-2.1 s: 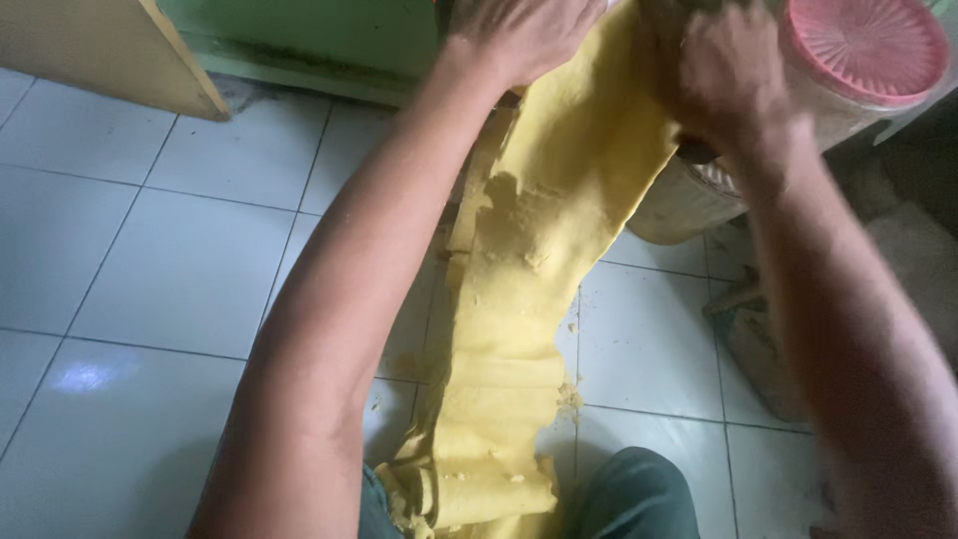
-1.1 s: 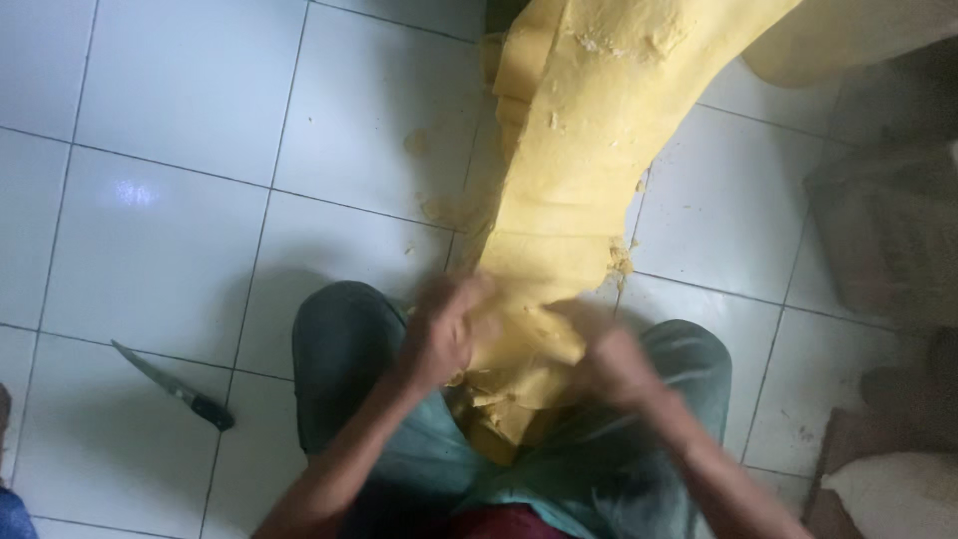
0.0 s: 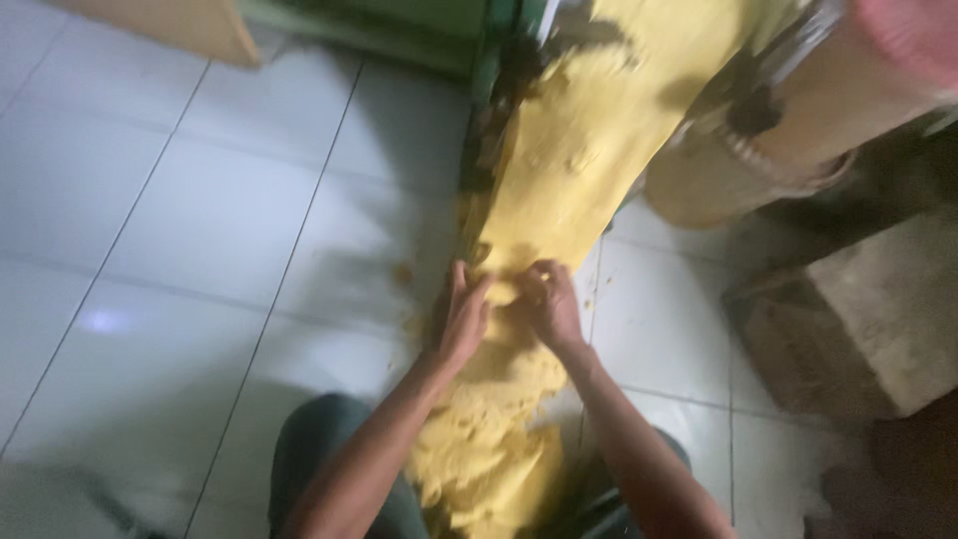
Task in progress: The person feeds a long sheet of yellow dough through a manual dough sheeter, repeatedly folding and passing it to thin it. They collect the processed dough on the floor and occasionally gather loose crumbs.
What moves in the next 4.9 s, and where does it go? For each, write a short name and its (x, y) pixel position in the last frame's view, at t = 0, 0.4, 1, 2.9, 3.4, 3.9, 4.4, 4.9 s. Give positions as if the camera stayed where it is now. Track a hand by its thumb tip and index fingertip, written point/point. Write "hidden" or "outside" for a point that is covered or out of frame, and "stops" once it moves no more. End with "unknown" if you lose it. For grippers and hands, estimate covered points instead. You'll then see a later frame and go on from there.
long yellow dough sheet: (531, 255) (548, 236) (536, 249) (550, 204) (520, 255) (534, 245) (520, 264) (570, 221)
left hand: (484, 302)/(488, 275) (527, 269)/(535, 258) (496, 228)/(483, 200) (577, 2)/outside (493, 276)/(470, 251) (526, 307)/(531, 248) (518, 297)/(500, 268) (613, 16)/outside
right hand: (516, 294)/(514, 269) (553, 295)/(550, 277) (584, 245)/(598, 229) (697, 76)/(730, 57) (516, 304)/(528, 274) (568, 294)/(541, 284) (545, 320)/(542, 310) (668, 15)/(676, 2)

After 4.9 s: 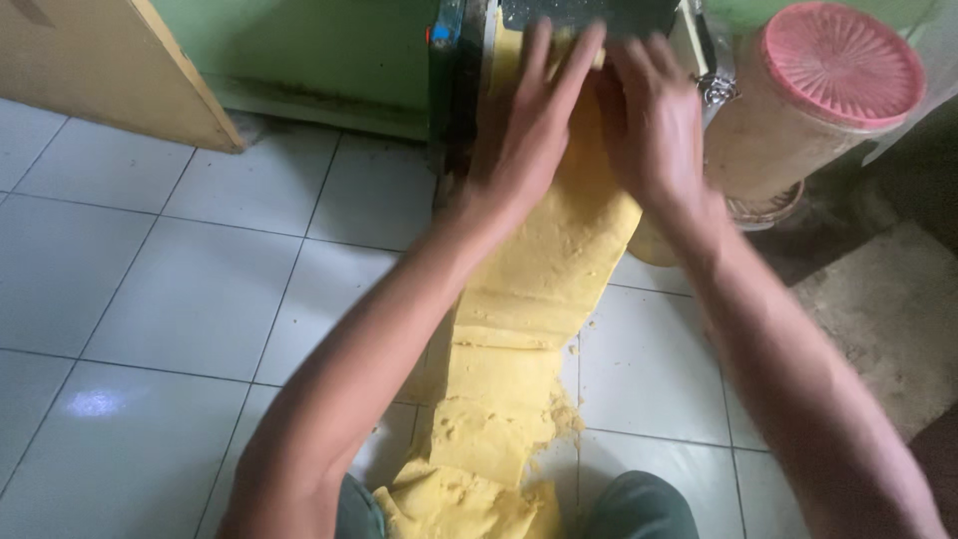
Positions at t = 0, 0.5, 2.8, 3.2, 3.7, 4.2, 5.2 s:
long yellow dough sheet: (531, 277) (529, 253) (505, 292) (505, 292) (505, 292) (505, 292) (491, 400)
left hand: (550, 89)/(586, 29) (586, 18)/(550, 40) unknown
right hand: (599, 86)/(604, 76) (588, 14)/(600, 13) (666, 276)/(660, 251) (560, 344)/(569, 309) (592, 410)/(601, 394) (580, 377)/(583, 364) (579, 383)/(569, 378)

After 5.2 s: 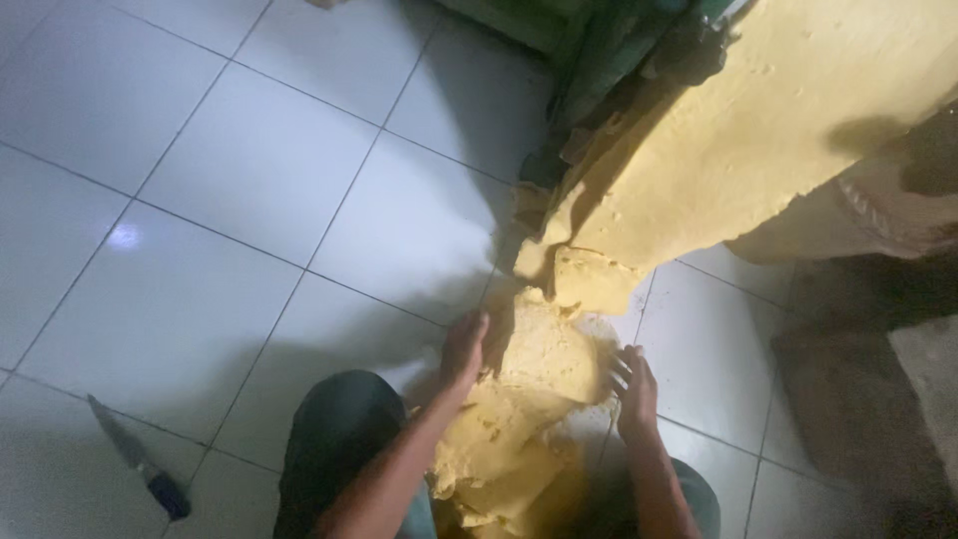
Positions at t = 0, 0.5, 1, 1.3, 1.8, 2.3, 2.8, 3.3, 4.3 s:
long yellow dough sheet: (554, 337) (553, 366) (551, 409) (536, 459) (533, 438) (617, 231) (628, 222) (578, 292) (587, 333)
left hand: (492, 309)/(489, 302) (540, 349)/(526, 316) (537, 381)/(520, 354) (524, 400)/(506, 385) (541, 382)/(523, 375) (522, 290)/(513, 278) (547, 180)/(540, 163) (504, 290)/(505, 285) (569, 360)/(557, 343)
right hand: (639, 344)/(622, 336) (578, 373)/(588, 354) (557, 428)/(583, 386) (554, 457)/(574, 418) (556, 407)/(569, 404) (604, 328)/(607, 326) (649, 233)/(637, 206) (600, 329)/(582, 326) (651, 397)/(649, 373)

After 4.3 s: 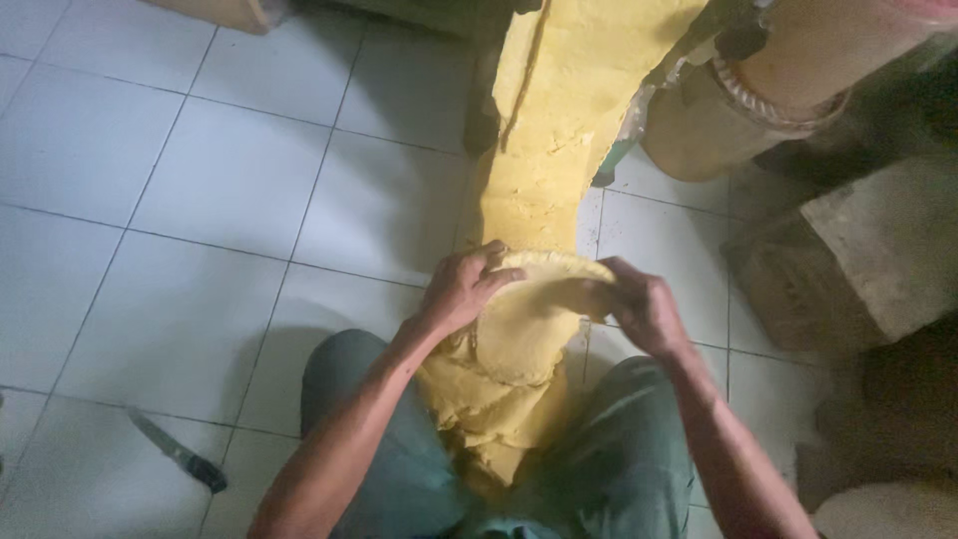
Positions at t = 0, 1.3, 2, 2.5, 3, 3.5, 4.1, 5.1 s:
long yellow dough sheet: (536, 255) (520, 283) (508, 285) (519, 272) (519, 284) (513, 281) (527, 242) (541, 196)
left hand: (518, 273)/(509, 264) (487, 354)/(484, 329) (483, 308)/(455, 283) (484, 333)/(487, 300) (489, 336)/(499, 289) (487, 304)/(480, 289) (510, 272)/(509, 255) (517, 273)/(502, 252)
right hand: (592, 288)/(589, 271) (525, 345)/(534, 333) (518, 327)/(527, 295) (504, 319)/(501, 294) (516, 332)/(511, 318) (508, 321)/(513, 298) (525, 282)/(529, 281) (529, 307)/(530, 299)

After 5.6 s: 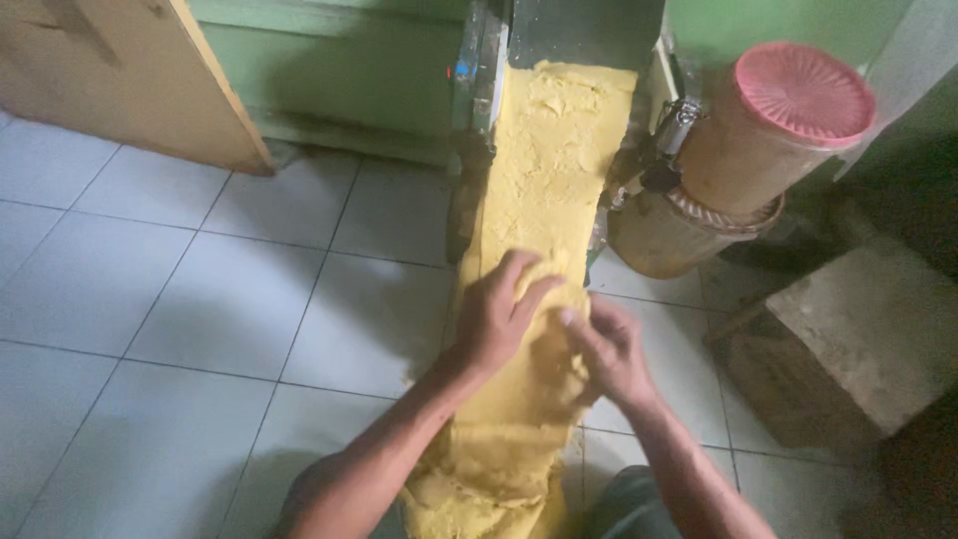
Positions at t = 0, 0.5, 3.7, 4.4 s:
long yellow dough sheet: (531, 299) (545, 249) (519, 317) (519, 324)
left hand: (553, 282)/(537, 264) (565, 40)/(567, 31) unknown
right hand: (567, 316)/(557, 313) (586, 80)/(599, 81) unknown

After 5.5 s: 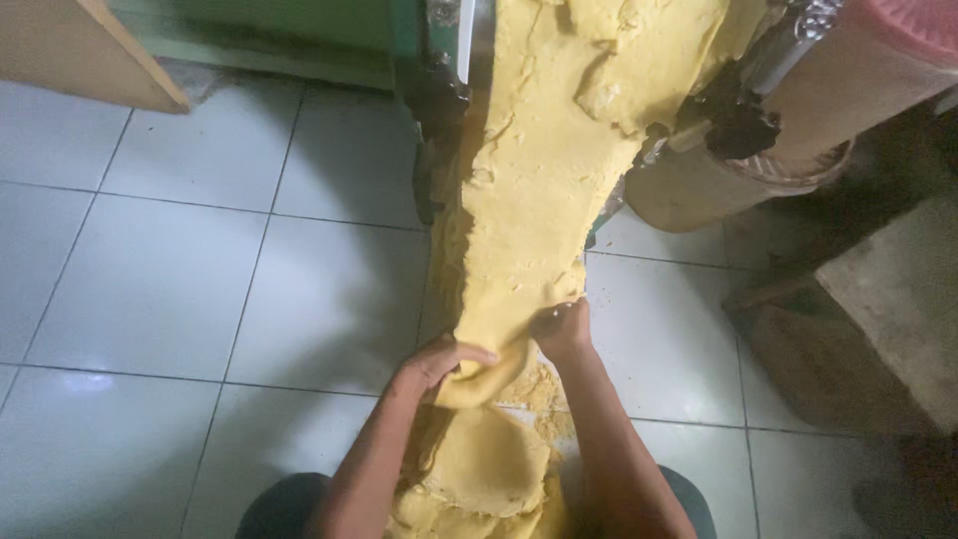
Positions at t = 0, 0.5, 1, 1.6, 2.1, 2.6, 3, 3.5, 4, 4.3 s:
long yellow dough sheet: (524, 255) (491, 421) (479, 441) (491, 488) (503, 504) (477, 474) (481, 451) (515, 256) (528, 190) (524, 200)
left hand: (501, 355)/(506, 338) (438, 428)/(423, 395) (435, 518)/(397, 462) (448, 528)/(405, 457) outside/(438, 488) (442, 490)/(411, 463) (437, 501)/(437, 476) (471, 426)/(476, 381) (497, 400)/(479, 357) (490, 403)/(476, 360)
right hand: (572, 277)/(537, 271) (530, 470)/(542, 422) (495, 472)/(492, 412) outside/(527, 522) (584, 492)/(583, 468) (498, 511)/(496, 473) (503, 395)/(504, 368) outside outside outside

